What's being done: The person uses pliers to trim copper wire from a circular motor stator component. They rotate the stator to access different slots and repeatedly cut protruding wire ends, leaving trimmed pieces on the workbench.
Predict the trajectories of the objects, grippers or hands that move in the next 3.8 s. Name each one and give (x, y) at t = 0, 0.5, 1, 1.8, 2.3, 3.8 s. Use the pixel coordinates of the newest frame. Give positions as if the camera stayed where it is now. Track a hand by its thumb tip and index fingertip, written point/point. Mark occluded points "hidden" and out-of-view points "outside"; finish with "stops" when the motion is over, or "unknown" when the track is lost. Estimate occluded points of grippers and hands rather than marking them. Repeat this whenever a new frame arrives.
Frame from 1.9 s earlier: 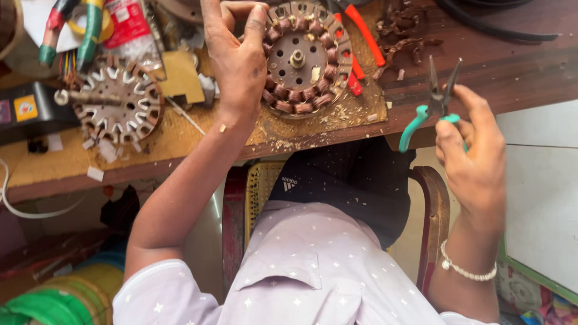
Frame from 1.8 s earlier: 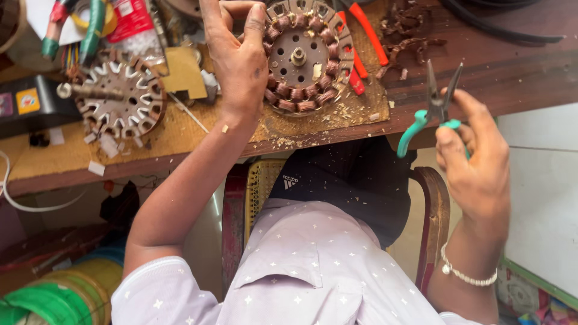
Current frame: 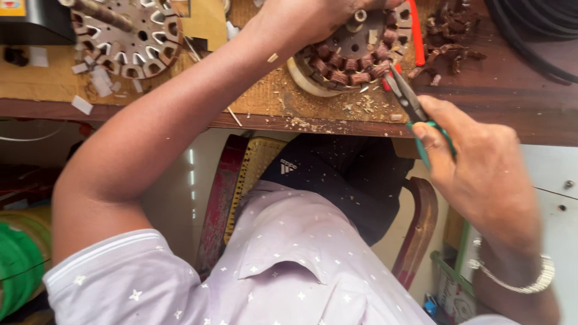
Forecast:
teal-handled needle-nose pliers: (417, 116) (404, 113) (405, 127) (376, 139) (430, 127) (390, 147)
motor stator with copper windings: (356, 41) (358, 41) (361, 41) (369, 49) (388, 43) hidden
right hand: (428, 135)/(431, 109) (398, 117)/(406, 91) (385, 122)/(406, 90) (359, 168)/(354, 163) (421, 143)/(449, 97) (397, 173)/(382, 175)

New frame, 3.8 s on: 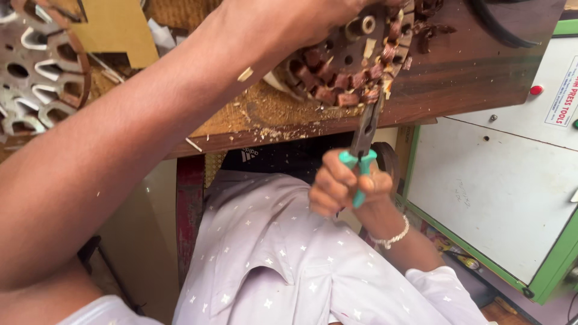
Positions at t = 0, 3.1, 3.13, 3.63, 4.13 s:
teal-handled needle-nose pliers: (360, 152) (466, 76) (477, 75) (420, 155) (426, 136)
motor stator with copper windings: hidden (324, 33) (325, 29) (333, 35) (341, 41)
right hand: (373, 186)/(355, 183) (470, 76)/(485, 61) (474, 86)/(488, 67) (432, 172)/(438, 134) (440, 167)/(441, 129)

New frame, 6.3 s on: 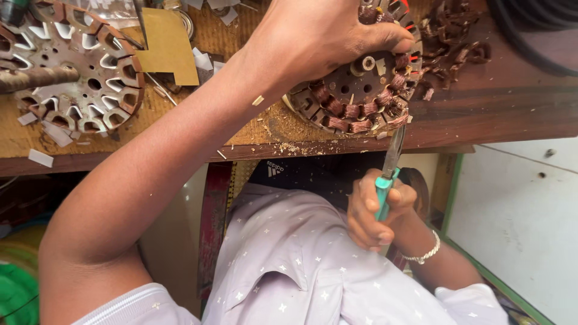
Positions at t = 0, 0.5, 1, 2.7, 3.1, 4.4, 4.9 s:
teal-handled needle-nose pliers: (387, 175) (378, 156) (388, 172) (447, 188) (456, 202) (439, 200) (409, 186)
left hand: (410, 43)/(378, 5) (400, 30)/(389, 12) (409, 36)/outside unknown
right hand: (394, 195)/(376, 208) (362, 179)/(360, 141) (385, 208)/(370, 152) (464, 204)/(474, 171) (463, 208)/(469, 177) (443, 214)/(452, 181) (409, 188)/(423, 158)

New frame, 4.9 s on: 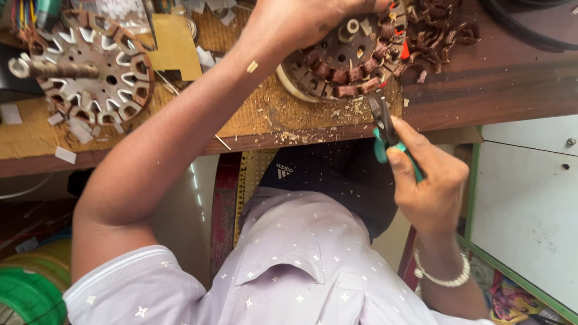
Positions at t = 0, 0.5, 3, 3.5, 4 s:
teal-handled needle-nose pliers: (388, 137) (383, 137) (367, 130) (365, 137) (365, 158)
right hand: (388, 139)/(398, 110) (377, 143)/(391, 110) (350, 144)/(349, 124) (354, 149)/(345, 129) (338, 172)/(335, 151)

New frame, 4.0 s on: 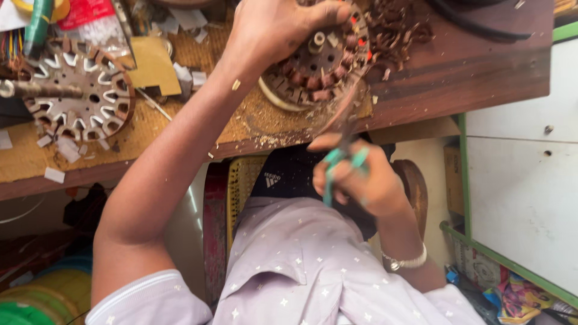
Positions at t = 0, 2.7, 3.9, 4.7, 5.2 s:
teal-handled needle-nose pliers: (344, 153) (321, 131) (346, 112) (459, 92) (505, 133)
motor stator with copper windings: (316, 54) hidden (310, 46) (320, 80) (329, 111)
right hand: (320, 169)/(314, 149) (344, 138)/(354, 104) (368, 147)/(371, 168) (422, 92)/(442, 80) (487, 95)/(488, 91)

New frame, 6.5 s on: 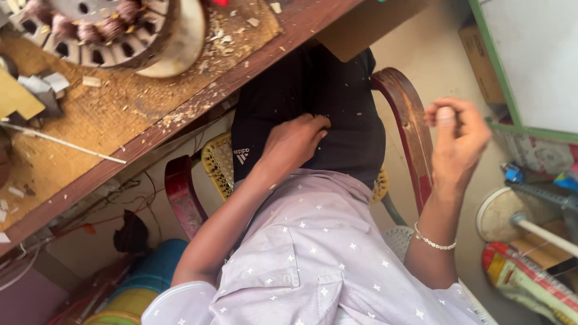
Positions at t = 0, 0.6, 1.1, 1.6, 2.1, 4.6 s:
motor stator with copper windings: (90, 20) (90, 20) outside outside outside (486, 135)
left hand: (321, 134)/(324, 127) (236, 171)/(249, 162) (191, 34)/outside unknown
right hand: (434, 104)/(428, 98) (352, 84)/(347, 74) (310, 119)/(301, 118) (348, 82)/(339, 80) (312, 75)/(304, 73) (570, 151)/(534, 134)

